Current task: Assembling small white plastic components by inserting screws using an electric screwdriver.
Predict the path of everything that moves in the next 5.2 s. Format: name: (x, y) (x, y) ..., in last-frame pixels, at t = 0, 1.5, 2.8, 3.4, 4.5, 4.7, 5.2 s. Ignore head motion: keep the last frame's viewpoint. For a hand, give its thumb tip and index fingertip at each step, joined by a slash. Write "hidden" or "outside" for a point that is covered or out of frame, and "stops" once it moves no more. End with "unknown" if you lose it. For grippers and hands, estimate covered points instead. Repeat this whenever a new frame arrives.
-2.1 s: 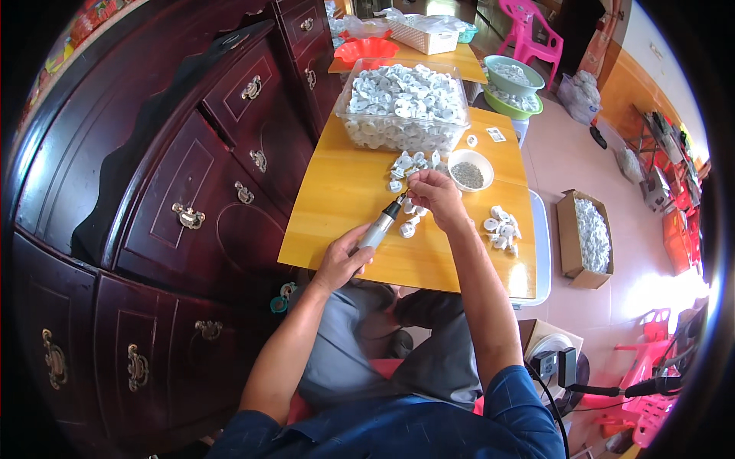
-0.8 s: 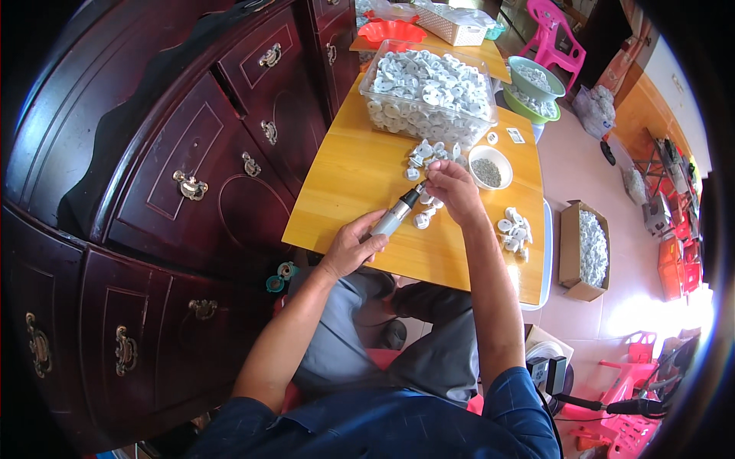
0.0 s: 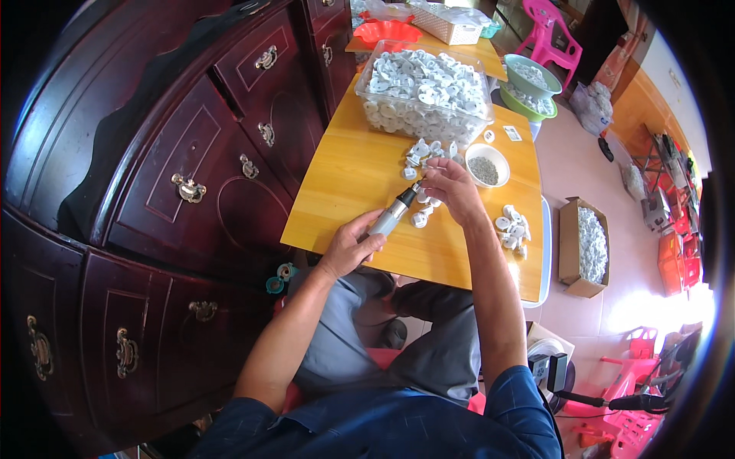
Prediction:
silver electric screwdriver: (388, 220) (413, 241) (412, 240) (405, 241) (400, 231) stops
small white plastic component: (420, 218) (462, 212) (458, 215) (476, 219) (475, 218) (475, 218) hidden
left hand: (385, 237)/(386, 214) (408, 261)/(409, 232) (406, 253)/(410, 233) (399, 258)/(404, 236) (396, 249)/(397, 225) stops
right hand: (429, 169)/(429, 167) (459, 211)/(460, 205) (455, 218)/(459, 208) (481, 225)/(484, 212) (481, 173)/(483, 170) (481, 167)/(486, 166) (465, 185)/(461, 184)

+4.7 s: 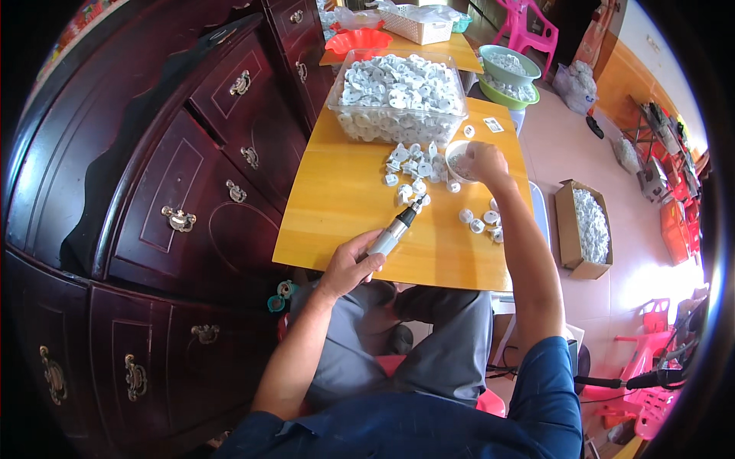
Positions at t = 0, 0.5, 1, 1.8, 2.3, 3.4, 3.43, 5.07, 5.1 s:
small white plastic component: (424, 200) (424, 200) (424, 200) (424, 200) (424, 200) (438, 207) stops
right hand: (465, 164)/(470, 163) (449, 184)/(445, 184) (447, 193)/(444, 196) (437, 197)/(438, 194) (434, 194)/(433, 190) (434, 208)/(435, 198) (435, 207)/(436, 197) (435, 213)/(435, 201) (435, 213)/(435, 201)

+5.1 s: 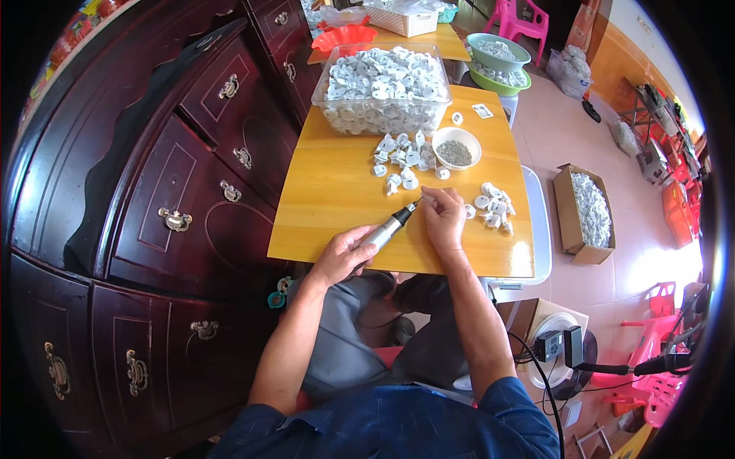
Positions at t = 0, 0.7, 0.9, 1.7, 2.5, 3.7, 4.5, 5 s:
right hand: (426, 201)/(425, 189) (431, 202)/(431, 197) (438, 206)/(435, 202) (448, 155)/(448, 153) (450, 155)/(451, 153) (427, 184)/(425, 180) (424, 179)/(426, 172) (417, 186)/(423, 178)

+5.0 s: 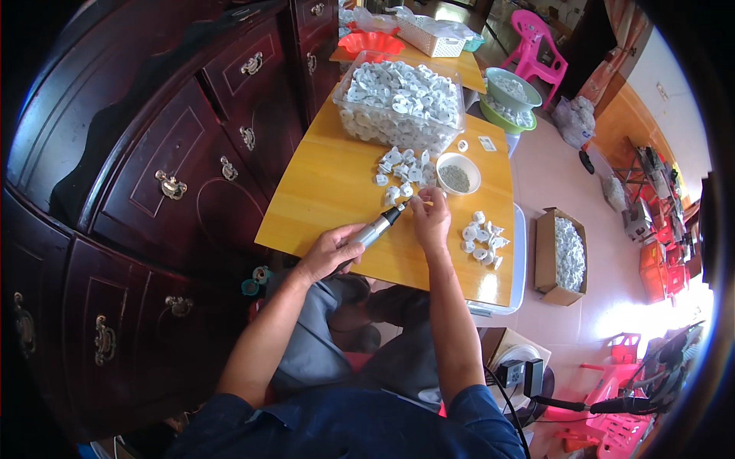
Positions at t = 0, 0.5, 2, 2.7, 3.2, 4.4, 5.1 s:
small white plastic component: (408, 192) (422, 209) (422, 212) (425, 210) (458, 239) (458, 239) hidden
right hand: (412, 201)/(420, 195) (416, 210)/(419, 202) (415, 214)/(419, 203) (420, 211)/(423, 202) (468, 199)/(468, 193) (449, 166)/(451, 164) (418, 193)/(422, 190)

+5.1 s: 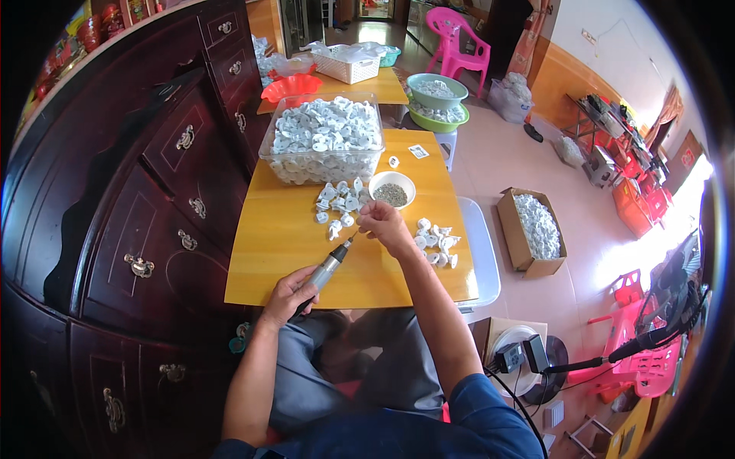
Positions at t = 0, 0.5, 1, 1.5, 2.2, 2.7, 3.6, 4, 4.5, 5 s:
small white plastic component: hidden hidden hidden hidden (383, 221) (391, 227) (370, 234) stops
right hand: (359, 219)/(362, 215) (355, 228)/(357, 226) (359, 229)/(362, 223) (372, 219)/(375, 209) (377, 230)/(385, 219) (387, 231)/(389, 220) (367, 235)/(368, 224) (364, 239)/(365, 227) stops

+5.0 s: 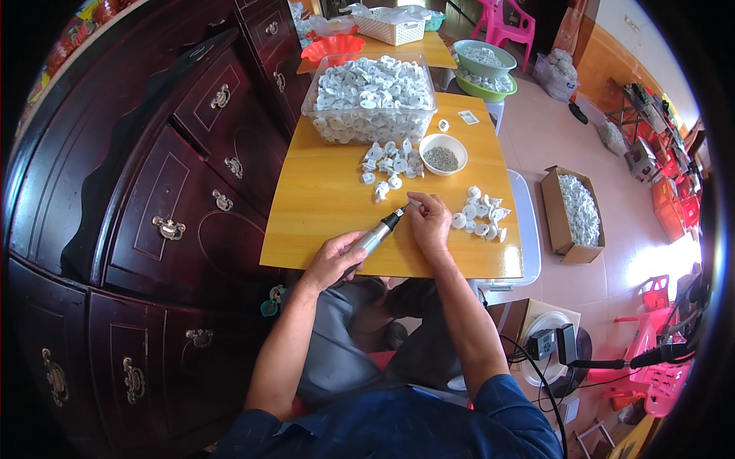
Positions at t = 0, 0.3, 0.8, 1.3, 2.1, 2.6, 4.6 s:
pile of white plastic components: (482, 215) (482, 215) (492, 217) (509, 204) hidden hidden hidden
left hand: (367, 250)/(374, 234) (367, 250)/(374, 236) (367, 252)/(373, 234) (363, 252)/(369, 235) (356, 248)/(359, 233) (361, 253)/(365, 234) (367, 252)/(372, 232)
right hand: (412, 207)/(411, 195) (411, 208)/(412, 196) (450, 206)/(451, 201) (471, 201)/(471, 193) (490, 156)/(489, 149) (442, 158)/(441, 155) (412, 192)/(412, 188)

